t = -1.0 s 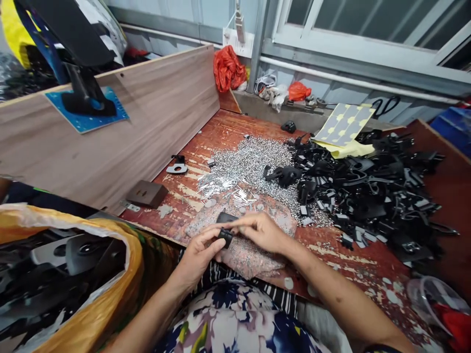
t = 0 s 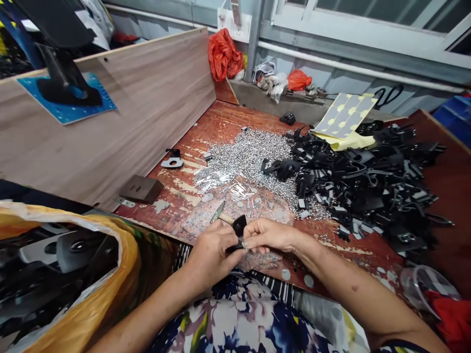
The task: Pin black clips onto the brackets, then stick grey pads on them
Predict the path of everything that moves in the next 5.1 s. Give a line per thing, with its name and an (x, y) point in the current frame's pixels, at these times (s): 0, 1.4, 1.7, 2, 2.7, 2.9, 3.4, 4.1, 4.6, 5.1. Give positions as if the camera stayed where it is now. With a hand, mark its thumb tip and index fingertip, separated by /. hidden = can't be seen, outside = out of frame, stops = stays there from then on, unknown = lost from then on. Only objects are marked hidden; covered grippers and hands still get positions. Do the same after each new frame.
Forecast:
wooden-handled hammer: (254, 232) hidden hidden hidden (246, 230) (242, 228) (241, 231) (251, 238) stops
black plastic bracket: (239, 229) (228, 213) (233, 209) (227, 208) (201, 239) (208, 240) (210, 237) (353, 140) (337, 137) (337, 137)
black bracket with grey pad: (172, 161) (172, 161) (172, 161) (172, 161) (172, 161) (172, 161) (172, 161) (175, 157) (179, 160) (192, 160)
small metal pin: (242, 242) (216, 226) hidden hidden hidden hidden hidden hidden hidden hidden
left hand: (246, 246)/(240, 256) (214, 217)/(219, 222) (215, 217)/(213, 228) (216, 217)/(211, 229) (192, 238)/(195, 243) (202, 236)/(210, 244) (196, 235)/(208, 241) (172, 151)/(166, 150) (180, 145)/(181, 148) (202, 170)/(201, 172)
right hand: (240, 249)/(248, 250) (224, 223)/(218, 225) (216, 230)/(213, 238) (212, 230)/(212, 236) (254, 236)/(258, 235) (260, 241)/(248, 224) (256, 246)/(244, 227) (301, 200)/(295, 187) (253, 238)/(242, 228) (325, 238)/(315, 230)

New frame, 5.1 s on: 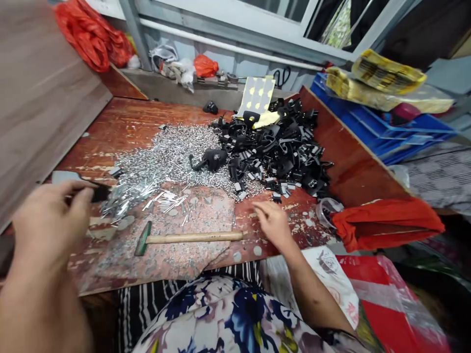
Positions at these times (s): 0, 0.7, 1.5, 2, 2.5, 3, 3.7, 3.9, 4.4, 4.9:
black bracket with grey pad: (77, 184) (129, 209) (192, 240) (195, 241) (203, 234) (198, 243) (165, 243) (164, 233) (146, 236) (164, 252)
small black clip: hidden (285, 201) (198, 235) (197, 243) (200, 243) (201, 257) (171, 251) (162, 249) (139, 245) (172, 268)
small metal pin: hidden hidden hidden hidden (268, 199) (216, 244) (170, 252) (185, 220) hidden hidden
small metal pin: hidden hidden hidden hidden hidden hidden hidden hidden (203, 224) (181, 269)
right hand: (257, 210)/(250, 206) (290, 201)/(284, 198) (205, 234)/(191, 235) (202, 246)/(189, 244) (272, 199)/(269, 201) (213, 252)/(221, 246) (181, 247)/(175, 256) (191, 219)/(188, 219) (207, 224)/(203, 228) (181, 269)/(184, 260)

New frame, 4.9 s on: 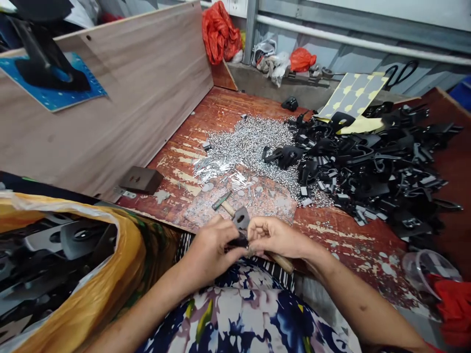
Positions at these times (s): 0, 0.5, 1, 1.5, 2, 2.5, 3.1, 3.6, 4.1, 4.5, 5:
black bracket with grey pad: (241, 226) (232, 220) (227, 216) (230, 212) (230, 208) (229, 204) (230, 207) (234, 207) (231, 204) (230, 206) (191, 240)
small black clip: (241, 241) (230, 230) (217, 223) (222, 224) hidden hidden hidden hidden (223, 217) (222, 217) hidden
small metal pin: (248, 246) (237, 233) hidden hidden hidden hidden hidden hidden hidden hidden hidden
small metal pin: hidden hidden (246, 184) (228, 222) hidden hidden hidden hidden hidden hidden hidden
left hand: (245, 246)/(238, 250) (236, 234)/(223, 245) (221, 221)/(216, 230) (222, 210)/(226, 220) (223, 209)/(225, 215) (222, 208)/(223, 214) (224, 207)/(228, 210) (228, 208)/(232, 215) (225, 207)/(227, 211) (226, 219)/(224, 217) (185, 228)/(194, 227)
right hand: (248, 246)/(251, 239) (258, 197)/(254, 203) (257, 190)/(253, 193) (236, 219)/(235, 223) (228, 225)/(225, 229) (228, 219)/(224, 229) (233, 223)/(220, 215) (236, 223)/(219, 215) (230, 223)/(234, 232) (228, 218)/(234, 233) (256, 231)/(259, 229)

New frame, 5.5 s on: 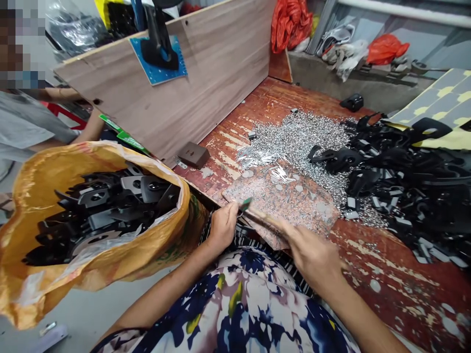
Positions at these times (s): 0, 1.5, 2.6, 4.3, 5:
wooden-handled hammer: (275, 226) (294, 219) stops
black bracket with grey pad: (237, 220) (50, 248) hidden hidden hidden
left hand: (236, 205)/(237, 219) (2, 256)/(16, 220) (235, 157)/(234, 151) (285, 130)/(282, 118) (258, 130)/(261, 126)
right hand: (297, 237)/(287, 218) (286, 226)/(281, 214) (288, 228)/(280, 216) unknown

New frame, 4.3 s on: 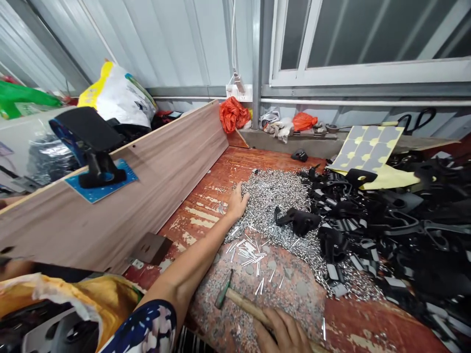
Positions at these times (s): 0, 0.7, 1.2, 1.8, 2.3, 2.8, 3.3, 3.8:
wooden-handled hammer: (261, 316) (261, 316) (261, 316) (261, 316) (261, 316) (261, 316) (277, 324) (187, 258)
left hand: (247, 193)/(242, 182) (221, 199)/(224, 193) (228, 189)/(229, 185) (239, 185)/(242, 181) (207, 252)/(206, 230) (227, 223)/(231, 208) (188, 237)/(193, 225) (148, 351)/(135, 320)

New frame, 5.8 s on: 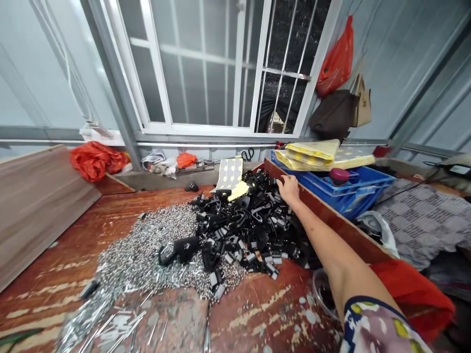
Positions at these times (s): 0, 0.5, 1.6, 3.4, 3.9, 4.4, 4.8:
black hooked bracket: (180, 251) (179, 247) (153, 248) (127, 253) (127, 253) (127, 253) hidden
bunch of black brackets: (271, 186) hidden (177, 223) (150, 238) stops
bunch of black brackets: (303, 247) (303, 247) (303, 247) (292, 241) (242, 243) (231, 250) (200, 248)

